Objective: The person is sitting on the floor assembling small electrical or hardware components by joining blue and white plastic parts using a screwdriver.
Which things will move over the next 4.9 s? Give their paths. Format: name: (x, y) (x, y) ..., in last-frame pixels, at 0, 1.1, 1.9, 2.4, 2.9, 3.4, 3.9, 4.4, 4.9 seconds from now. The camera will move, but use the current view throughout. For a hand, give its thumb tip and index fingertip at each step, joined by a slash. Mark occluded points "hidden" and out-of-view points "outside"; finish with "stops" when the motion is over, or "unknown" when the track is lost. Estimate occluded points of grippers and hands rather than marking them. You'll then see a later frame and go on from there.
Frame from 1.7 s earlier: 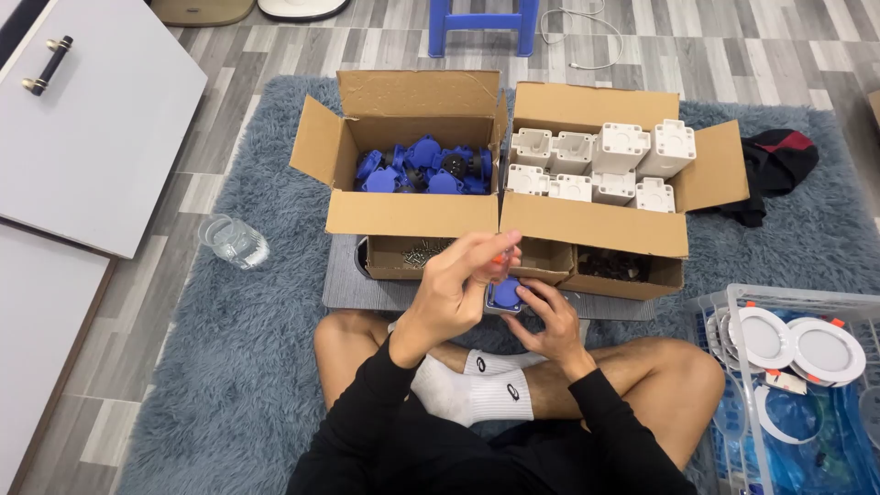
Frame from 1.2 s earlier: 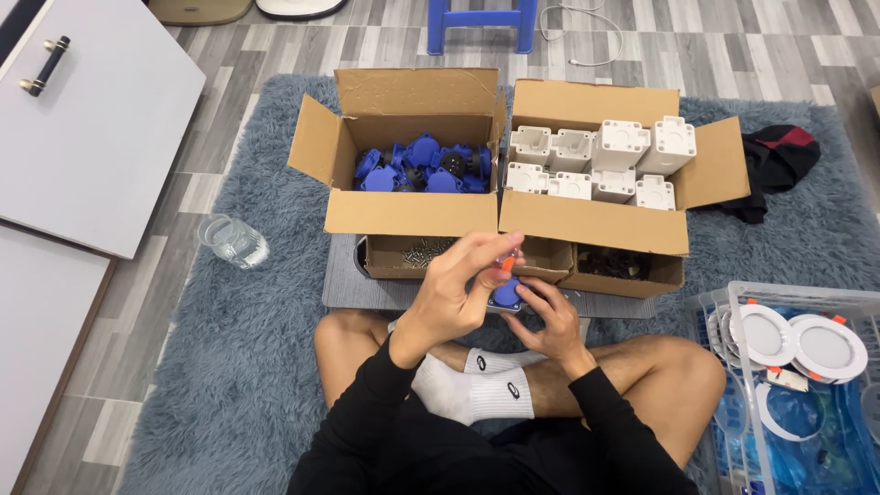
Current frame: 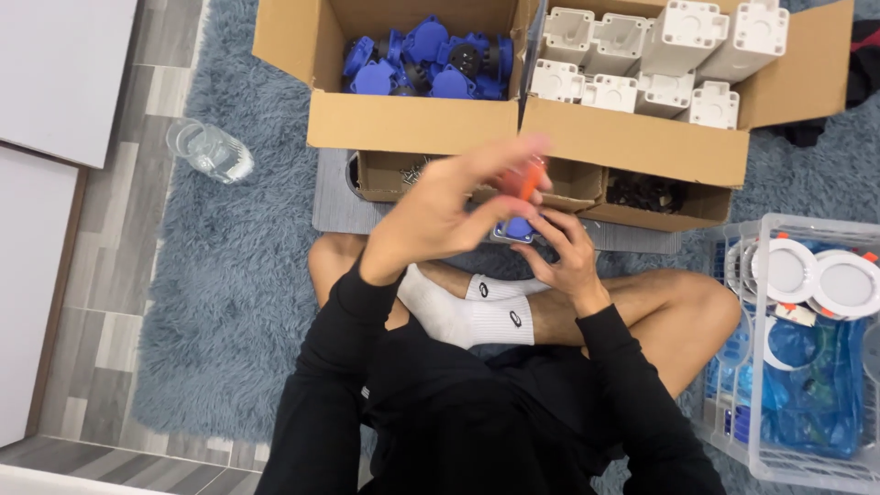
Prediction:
orange-handled screwdriver: (524, 186) (380, 182) (408, 288) (418, 283) (415, 280) (413, 275) (408, 277) (356, 269) (402, 206)
small metal screw: hidden hidden (519, 298) (518, 296) (522, 293) (521, 291) (514, 289) (466, 277) (474, 222)
left hand: (539, 209)/(549, 137) (399, 180)/(335, 179) (395, 288)/(325, 257) (408, 284)/(345, 248) (405, 279)/(339, 247) (399, 273)/(339, 245) (391, 272)/(331, 244) (339, 263)/(247, 245) (418, 210)/(332, 166)
right hand: (516, 242)/(532, 217) (516, 244)/(531, 220) (533, 304)/(528, 273) (523, 306)/(524, 293) (525, 302)/(526, 289) (527, 301)/(528, 288) (518, 305)/(519, 295) (494, 249)/(493, 238) (493, 239)/(498, 243)

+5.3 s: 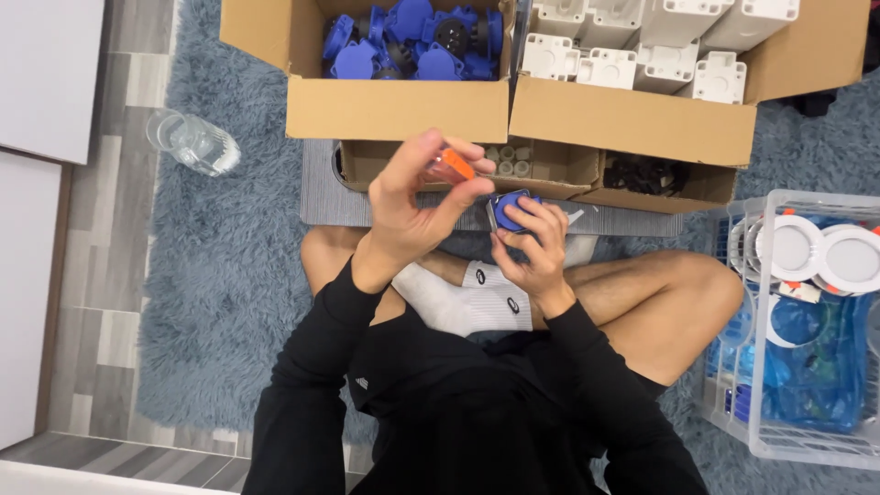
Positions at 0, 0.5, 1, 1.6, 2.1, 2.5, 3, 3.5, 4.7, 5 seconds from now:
orange-handled screwdriver: (465, 173) (508, 173) (513, 174) (520, 193) (515, 189) (507, 177) (515, 178) (525, 180) (526, 186) (519, 173)
left hand: (488, 181)/(434, 123) (547, 172)/(526, 127) (543, 178)/(546, 129) (518, 182)/(557, 144) (517, 175)/(553, 129) (535, 181)/(547, 133) (537, 182)/(552, 132) (544, 185)/(561, 133) (521, 171)/(569, 130) (534, 175)/(558, 123)

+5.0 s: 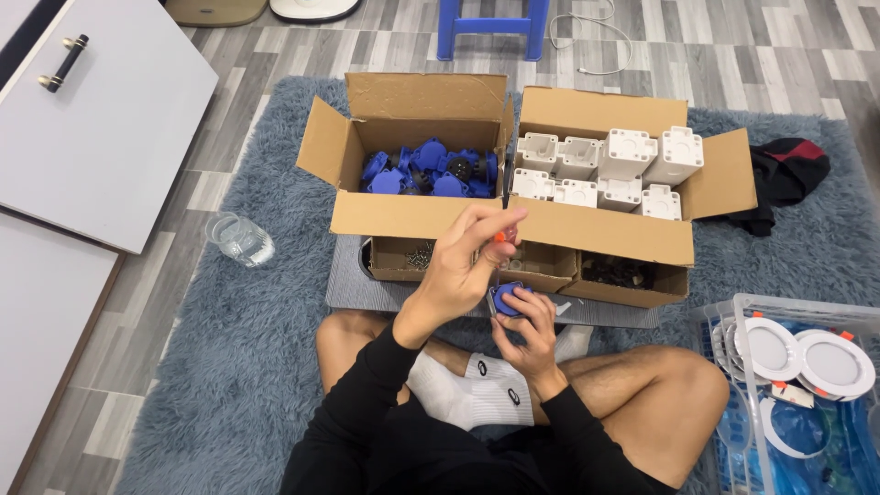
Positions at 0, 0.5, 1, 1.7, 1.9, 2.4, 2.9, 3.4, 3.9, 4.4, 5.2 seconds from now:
orange-handled screwdriver: (503, 243) (501, 248) (501, 248) (507, 250) (498, 246) (498, 249) (507, 243) (500, 243) (483, 251) (470, 251) (496, 244)
left hand: (513, 245)/(527, 211) (517, 253)/(527, 216) (508, 252)/(527, 217) (509, 252)/(524, 214) (514, 251)/(516, 215) (516, 256)/(522, 223) (510, 247)/(526, 214) (514, 251)/(520, 213) (521, 261)/(508, 213) (493, 250)/(505, 213) (508, 249)/(517, 210)

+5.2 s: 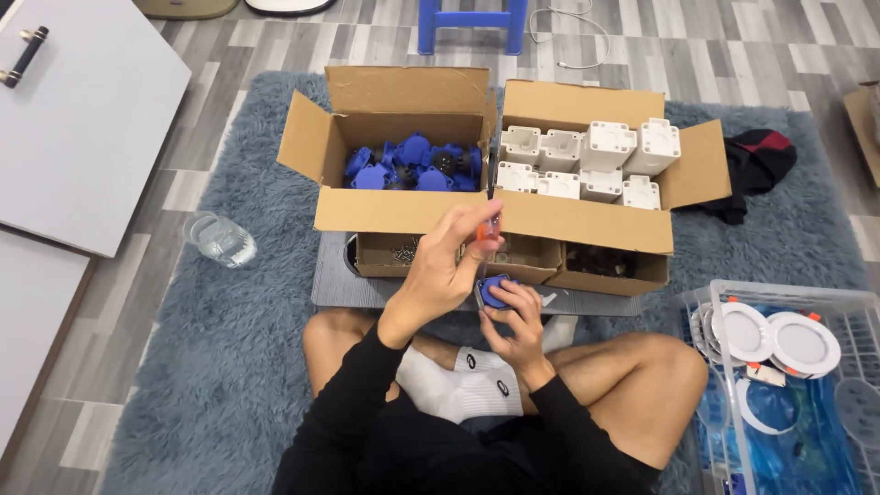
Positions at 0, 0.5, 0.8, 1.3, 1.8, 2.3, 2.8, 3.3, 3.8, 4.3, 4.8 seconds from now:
orange-handled screwdriver: (487, 238) (493, 241) (495, 246) (439, 314) (461, 373) (471, 332) stops
white socket box with blue lid: (494, 292) (493, 291) (493, 292) (494, 292) (500, 307) (496, 373) stops
left hand: (497, 243)/(505, 203) (496, 250)/(504, 201) (506, 264)/(509, 208) (468, 330)/(480, 298) (469, 372)/(478, 382) (462, 381)/(478, 361) (480, 374)/(492, 350) (484, 376)/(492, 349) (488, 396)/(492, 341) (491, 403)/(494, 361) (478, 371)/(491, 349)
right hand: (480, 308)/(486, 309) (479, 309)/(485, 310) (480, 309)/(485, 310) (482, 312)/(490, 306) (484, 319)/(512, 285) (491, 396)/(503, 352) (492, 405)/(510, 341) (495, 398)/(498, 358) (503, 388)/(503, 351) (509, 374)/(502, 343) (497, 401)/(490, 373)

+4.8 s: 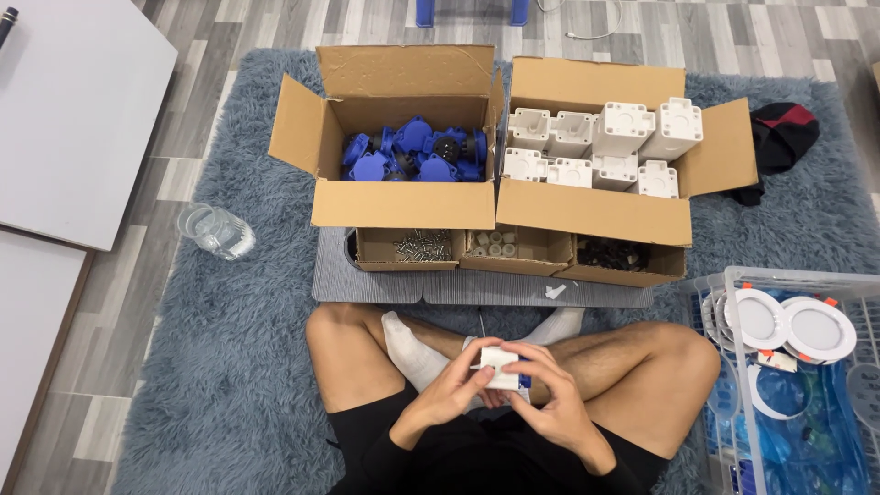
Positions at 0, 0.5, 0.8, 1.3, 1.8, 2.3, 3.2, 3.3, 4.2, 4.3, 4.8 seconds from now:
white socket box with blue lid: (503, 368) (508, 373) (511, 367) (523, 375) (665, 381) (827, 450) (753, 478) (771, 457) hidden hidden hidden
blue socket insert with black core: hidden hidden hidden hidden hidden hidden hidden hidden (411, 145) (418, 149) (434, 151)
left hand: (490, 369)/(502, 345) (499, 405)/(502, 345) (493, 372)/(500, 346) (513, 405)/(517, 357) (464, 370)/(472, 341) (475, 360)/(483, 340) (493, 286)/(505, 264) (465, 209)/(474, 184) (449, 167)/(421, 127) (451, 172)/(429, 143) (430, 170)/(436, 138)
right hand: (509, 398)/(502, 372) (508, 377)/(509, 341) (506, 392)/(510, 351) (538, 360)/(517, 339) (653, 396)/(668, 357) (802, 459)/(834, 436) (750, 462)/(765, 469) (754, 448)/(776, 440) (598, 280)/(597, 248) (592, 267)/(591, 251) (588, 240)/(596, 249)

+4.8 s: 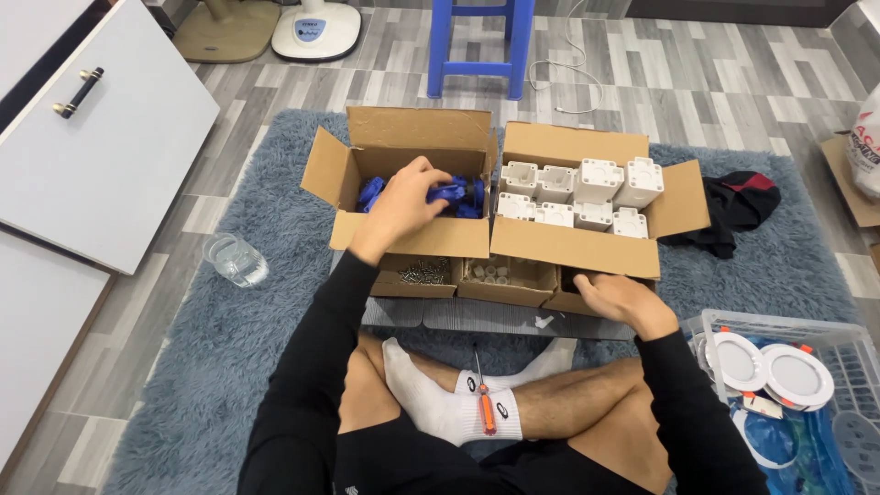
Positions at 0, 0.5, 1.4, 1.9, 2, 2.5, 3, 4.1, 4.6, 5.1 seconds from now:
blue socket insert with black core: (445, 193) (493, 335) (482, 329) (486, 334) (487, 333) (486, 327) (493, 318) stops
thin black rubber gasket: hidden hidden (598, 284) (611, 290) (611, 290) (605, 291) (570, 342) (500, 366) (501, 365) (500, 346)
left hand: (441, 208)/(447, 182) (491, 351)/(504, 344) (492, 346)/(500, 341) (497, 349)/(499, 324) (498, 349)/(500, 324) (498, 352)/(497, 320) (501, 361)/(491, 317) (479, 367)/(491, 365) (483, 365)/(490, 363) (481, 344)/(493, 343)
right hand: (581, 277)/(590, 288) (559, 259)/(589, 266) (597, 289)/(602, 282) (604, 295)/(602, 278) (604, 294)/(603, 278) (621, 299)/(621, 285) (580, 357)/(593, 336) (520, 370)/(517, 362) (511, 377)/(513, 369) (514, 350)/(514, 347)

